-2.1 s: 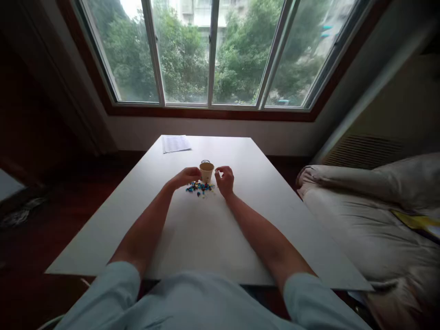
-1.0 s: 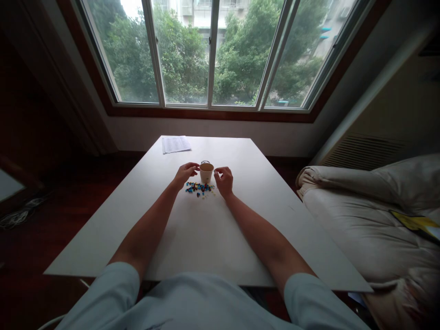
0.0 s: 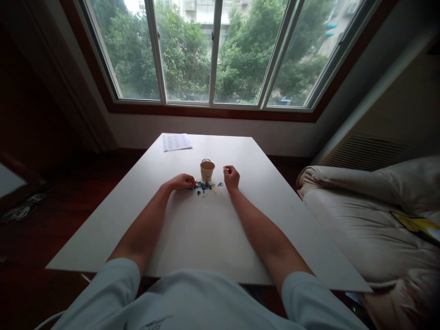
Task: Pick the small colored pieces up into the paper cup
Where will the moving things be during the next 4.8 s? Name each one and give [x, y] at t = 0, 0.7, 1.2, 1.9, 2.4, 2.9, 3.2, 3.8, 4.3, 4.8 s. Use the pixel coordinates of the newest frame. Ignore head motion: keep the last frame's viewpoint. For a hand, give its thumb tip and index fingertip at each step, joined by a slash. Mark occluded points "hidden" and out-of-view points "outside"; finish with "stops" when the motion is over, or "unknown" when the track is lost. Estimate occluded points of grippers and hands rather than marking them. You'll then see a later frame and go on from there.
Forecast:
small colored piece: hidden [196, 185] [197, 181] [200, 165] [200, 164] hidden hidden hidden hidden hidden
left hand: [194, 187]/[194, 186] [193, 189]/[196, 187] [197, 185]/[197, 185] [202, 166]/[202, 165] [202, 166]/[203, 165] [199, 177]/[199, 177] [204, 181]/[199, 181] [205, 182]/[200, 182] stops
right hand: [226, 168]/[224, 169] [222, 170]/[221, 171] [222, 170]/[220, 171] [219, 171]/[217, 172] [216, 172]/[214, 173] [211, 179]/[208, 180] [210, 182]/[207, 182] stops

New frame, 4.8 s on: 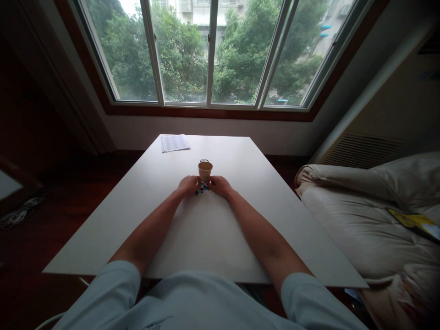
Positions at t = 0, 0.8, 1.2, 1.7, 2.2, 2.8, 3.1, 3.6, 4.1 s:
left hand: [200, 184]/[201, 185] [200, 186]/[200, 186] [200, 183]/[200, 185] [195, 173]/[196, 172] [198, 171]/[198, 169] [201, 169]/[202, 167] [201, 166]/[202, 165] [197, 165]/[200, 162] [192, 175]/[196, 173]
right hand: [210, 185]/[208, 184] [207, 184]/[208, 184] [208, 183]/[207, 183] [218, 174]/[218, 175] [220, 173]/[219, 173] stops

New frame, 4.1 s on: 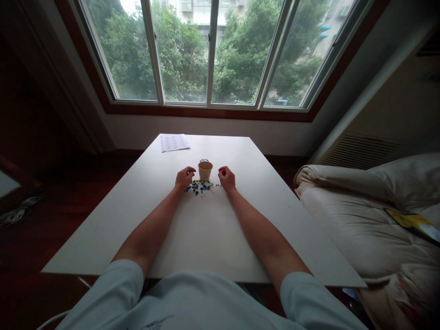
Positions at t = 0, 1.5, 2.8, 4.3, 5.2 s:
left hand: [193, 174]/[196, 172] [199, 182]/[200, 183] [199, 180]/[201, 180] [197, 181]/[200, 182] [196, 180]/[196, 181]
right hand: [221, 174]/[219, 172] [214, 173]/[212, 165] [216, 179]/[212, 179] stops

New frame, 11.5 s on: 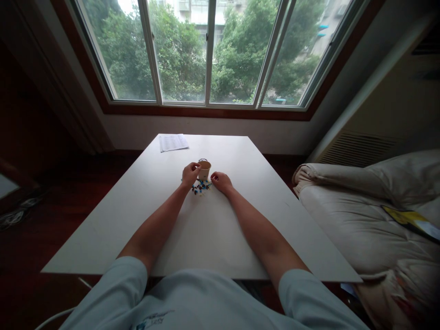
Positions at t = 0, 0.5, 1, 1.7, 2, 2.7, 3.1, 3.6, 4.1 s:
small colored piece: [211, 178] [213, 169] [211, 169] [208, 166] hidden hidden hidden hidden hidden
left hand: [200, 168]/[201, 168] [195, 167]/[197, 167] [196, 175]/[199, 174] [195, 176]/[197, 176] [196, 178]/[198, 177] [201, 183]/[202, 182] [200, 183]/[202, 182] [200, 179]/[200, 179] [200, 177]/[201, 176]
right hand: [213, 179]/[212, 179] [215, 172]/[213, 171] [213, 171]/[211, 169] [210, 166]/[208, 166] [216, 165]/[212, 162] [213, 182]/[212, 182] stops

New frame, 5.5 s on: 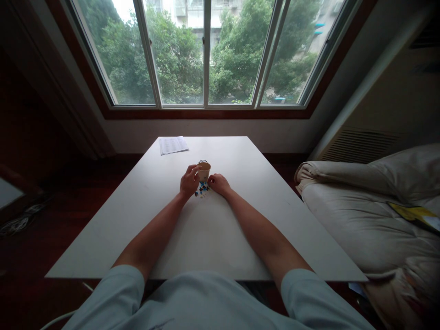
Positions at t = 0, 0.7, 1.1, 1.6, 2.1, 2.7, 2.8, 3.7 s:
left hand: [197, 175]/[201, 167] [197, 176]/[199, 168] [197, 176]/[200, 169] [198, 177]/[201, 168] [191, 179]/[193, 176] [196, 181]/[196, 181] stops
right hand: [210, 182]/[209, 183] [212, 180]/[210, 182] [212, 181]/[209, 181] [208, 181]/[208, 181] [208, 182]/[209, 182] [211, 179]/[211, 180] [212, 177]/[212, 178] [211, 173]/[207, 166]

